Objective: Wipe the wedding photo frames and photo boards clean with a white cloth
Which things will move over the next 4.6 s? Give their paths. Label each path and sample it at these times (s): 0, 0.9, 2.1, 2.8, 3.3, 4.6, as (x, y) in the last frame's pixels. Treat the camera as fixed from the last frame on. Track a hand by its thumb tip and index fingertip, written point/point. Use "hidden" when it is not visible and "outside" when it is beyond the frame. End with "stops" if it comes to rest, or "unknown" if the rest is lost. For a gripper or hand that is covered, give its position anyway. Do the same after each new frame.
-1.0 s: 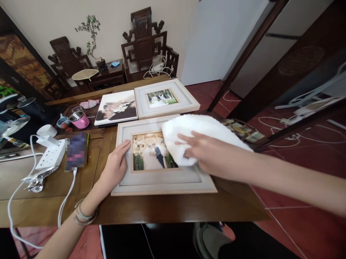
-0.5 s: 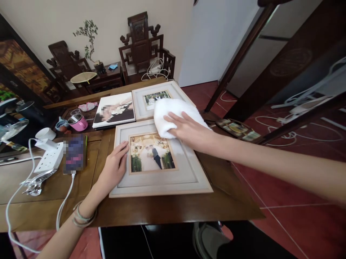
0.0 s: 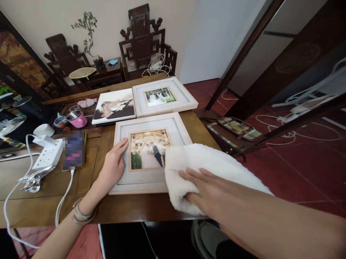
white fluffy cloth: (205, 169) (195, 163) (174, 119) (174, 131) (181, 162) (146, 126)
left hand: (120, 154)/(131, 142) (121, 154)/(132, 142) (125, 154)/(131, 141) (129, 153)/(132, 141) (129, 153)/(131, 141) (123, 149)/(122, 133)
right hand: (193, 202)/(181, 193) (186, 208)/(172, 193) (169, 141)/(156, 137) (165, 154)/(153, 150) (175, 200)/(155, 192) (137, 150)/(131, 149)

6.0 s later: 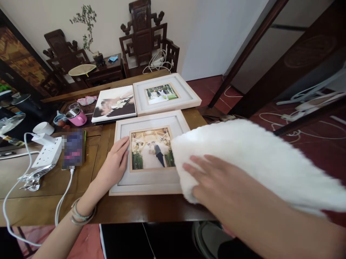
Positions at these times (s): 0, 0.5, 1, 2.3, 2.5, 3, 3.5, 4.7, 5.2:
white fluffy cloth: (246, 157) (215, 115) (178, 119) (221, 160) (202, 127) (193, 148) (179, 113) (194, 162) (166, 118)
right hand: (190, 192)/(190, 195) (196, 139)/(188, 147) (185, 140)/(171, 144) (218, 190)/(205, 198) (204, 150)/(183, 151) (181, 181)/(169, 175) (177, 131)/(166, 133) (187, 210)/(167, 195) (158, 141)/(150, 139)

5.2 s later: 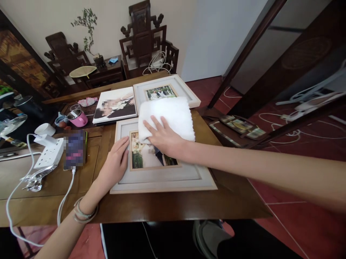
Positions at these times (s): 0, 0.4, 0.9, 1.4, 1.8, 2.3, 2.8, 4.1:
white fluffy cloth: (167, 119) (182, 164) (159, 119) (162, 145) (154, 128) (155, 126) (151, 153) (184, 163)
left hand: (129, 151)/(132, 140) (128, 151)/(133, 140) (129, 151)/(133, 141) (128, 151)/(133, 141) (126, 151)/(133, 141) (126, 149)/(127, 134) (121, 150)/(125, 135) (129, 151)/(130, 141)
right hand: (159, 141)/(151, 140) (175, 208)/(155, 198) (153, 144)/(145, 141) (158, 169)/(144, 168) (146, 151)/(138, 151) (148, 146)/(136, 144) (137, 187)/(132, 181) (169, 210)/(165, 212)

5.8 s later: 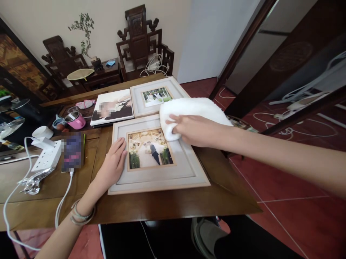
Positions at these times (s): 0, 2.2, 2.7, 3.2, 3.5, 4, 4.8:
white fluffy cloth: (192, 114) (184, 130) (180, 128) (194, 159) (178, 139) (185, 150) (178, 145)
right hand: (188, 132)/(178, 139) (175, 153)/(167, 151) (180, 148)/(163, 147) (181, 193)/(169, 186) (170, 164)/(157, 157) (180, 187)/(162, 178) (170, 179)/(157, 172)

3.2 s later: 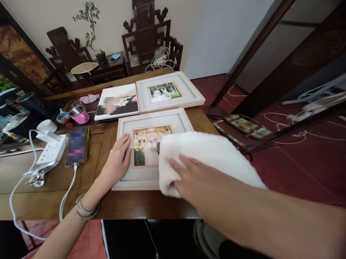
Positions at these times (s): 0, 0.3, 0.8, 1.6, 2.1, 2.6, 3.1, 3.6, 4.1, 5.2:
white fluffy cloth: (204, 158) (187, 136) (194, 148) (187, 143) (171, 115) (179, 162) (156, 125) (159, 142) (156, 152) (208, 153)
left hand: (132, 149)/(133, 137) (132, 149)/(134, 138) (132, 149)/(134, 137) (131, 149)/(133, 137) (131, 149)/(134, 138) (130, 149)/(133, 138) (127, 148)/(132, 137) (127, 147)/(130, 134) (126, 146)/(127, 132) (128, 148)/(133, 139)
right hand: (188, 192)/(175, 185) (178, 162)/(163, 154) (187, 186)/(169, 177) (178, 177)/(163, 170) (166, 139)/(155, 139) (174, 206)/(157, 200) (144, 148)/(140, 148) (149, 166)/(139, 163) (142, 180)/(140, 180) (184, 198)/(183, 200)

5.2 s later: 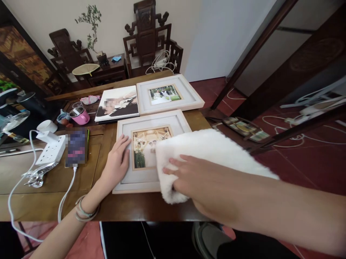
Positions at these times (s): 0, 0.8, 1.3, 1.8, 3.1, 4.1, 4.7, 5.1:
white fluffy cloth: (207, 156) (247, 149) (223, 129) (157, 106) (205, 129) hidden (203, 165) (192, 156)
right hand: (183, 200)/(182, 203) (218, 180)/(209, 189) (208, 155)/(196, 162) (153, 130)/(144, 132) (210, 149)/(201, 157) unknown

